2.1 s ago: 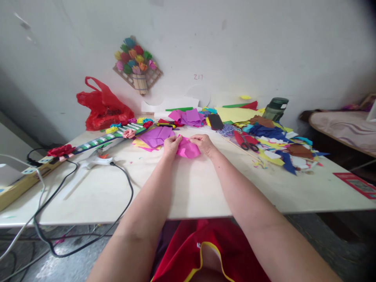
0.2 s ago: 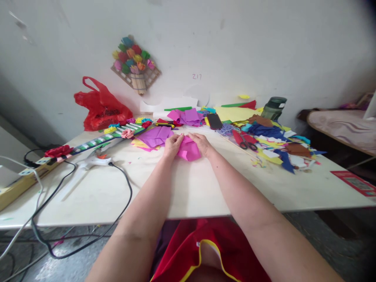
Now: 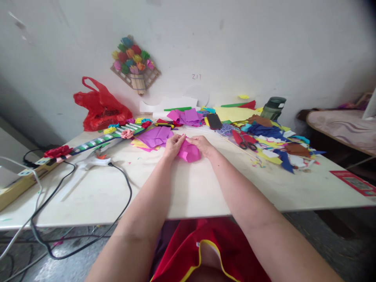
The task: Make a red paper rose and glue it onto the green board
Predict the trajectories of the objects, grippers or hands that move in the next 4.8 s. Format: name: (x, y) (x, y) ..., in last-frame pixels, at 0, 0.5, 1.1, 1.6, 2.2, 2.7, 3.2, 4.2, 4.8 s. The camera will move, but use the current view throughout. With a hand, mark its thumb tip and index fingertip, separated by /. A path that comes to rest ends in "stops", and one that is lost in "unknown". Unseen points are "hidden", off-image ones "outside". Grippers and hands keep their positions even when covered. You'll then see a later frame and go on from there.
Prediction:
left hand: (186, 135)/(183, 142) (187, 136)/(185, 143) (187, 138)/(184, 142) (186, 136)/(183, 142) (186, 135)/(183, 143) (187, 137)/(184, 140) (184, 135)/(182, 138) (183, 135)/(180, 137) (181, 134)/(176, 142)
right hand: (185, 139)/(189, 144) (185, 145)/(189, 145) (183, 147)/(188, 146) (182, 147)/(187, 146) (186, 138)/(193, 144) stops

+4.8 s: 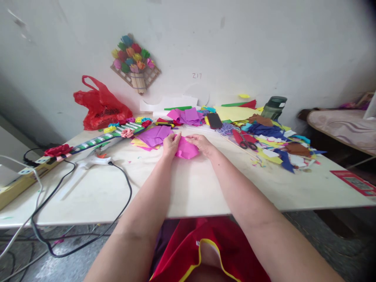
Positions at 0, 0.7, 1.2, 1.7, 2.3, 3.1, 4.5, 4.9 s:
pink folded paper: (187, 148) (176, 137) (181, 138) stops
left hand: (181, 133)/(176, 142) (166, 129)/(167, 139) (174, 131)/(171, 136) (177, 132)/(174, 136) (180, 134)/(178, 134) (185, 138)/(183, 136) stops
right hand: (185, 140)/(185, 139) (176, 147)/(176, 148) (183, 144)/(185, 146) (184, 140)/(187, 145) (185, 139)/(188, 145) (184, 139)/(192, 144) (187, 135)/(189, 140) (187, 138)/(189, 141)

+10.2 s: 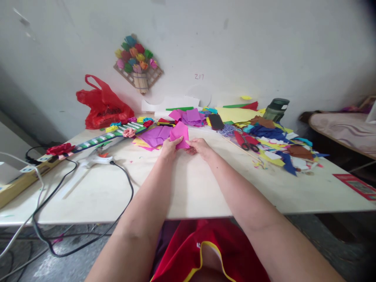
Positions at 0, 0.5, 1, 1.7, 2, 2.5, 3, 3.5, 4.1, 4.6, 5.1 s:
pink folded paper: (180, 135) (180, 135) (180, 135) (181, 136) (182, 136) (183, 137) (185, 139) (186, 141) (184, 137) stops
left hand: (184, 137)/(180, 136) (184, 136)/(180, 136) (184, 137)/(180, 137) (186, 138)/(182, 137) (187, 138)/(184, 138) (188, 139)/(184, 138) (189, 140)/(186, 140) (191, 142)/(187, 140) (188, 140)/(185, 139) stops
right hand: (185, 141)/(187, 146) (186, 144)/(188, 146) (184, 144)/(187, 146) (186, 141)/(189, 144) (186, 141)/(190, 143) (187, 140)/(190, 144) (189, 137)/(193, 142) (193, 135)/(194, 141) (187, 139)/(191, 144) (185, 141)/(192, 145) (184, 143)/(191, 147)

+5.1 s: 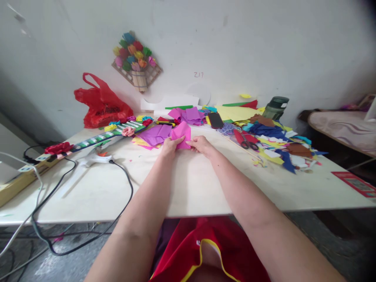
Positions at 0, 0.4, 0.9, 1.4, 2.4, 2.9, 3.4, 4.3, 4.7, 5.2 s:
right hand: (184, 142)/(191, 145) (182, 143)/(190, 147) (182, 145)/(188, 149) (182, 146)/(187, 149) (183, 145)/(188, 149) (183, 143)/(189, 147) (185, 140)/(192, 145) (190, 134)/(193, 140) (190, 133)/(193, 139) (184, 144)/(188, 144)

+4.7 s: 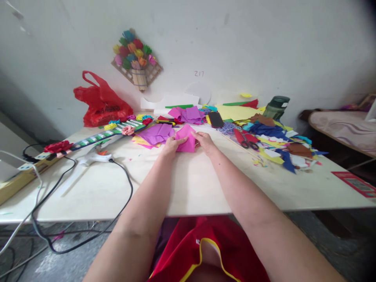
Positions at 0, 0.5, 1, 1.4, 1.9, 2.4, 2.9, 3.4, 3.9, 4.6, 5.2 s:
pink folded paper: (186, 139) (186, 137) (188, 135) (189, 136) (188, 136) (189, 134) (192, 131) (193, 131) (193, 132) (189, 136) (188, 138)
left hand: (190, 138)/(186, 138) (189, 138)/(186, 137) (186, 136)/(185, 138) (189, 138)/(184, 142) (189, 137)/(187, 138) (180, 128)/(182, 138) (187, 138)/(181, 144) (185, 138)/(181, 143) (188, 143)/(181, 146) (184, 136)/(180, 141) (182, 134)/(178, 139)
right hand: (190, 132)/(193, 138) (184, 143)/(188, 143) (186, 140)/(189, 139) (186, 140)/(189, 139) (186, 140)/(188, 140) (187, 140)/(189, 140) (189, 136)/(192, 137) (192, 136)/(193, 136) (190, 137)/(192, 137) (186, 141)/(188, 140) (185, 143)/(187, 141)

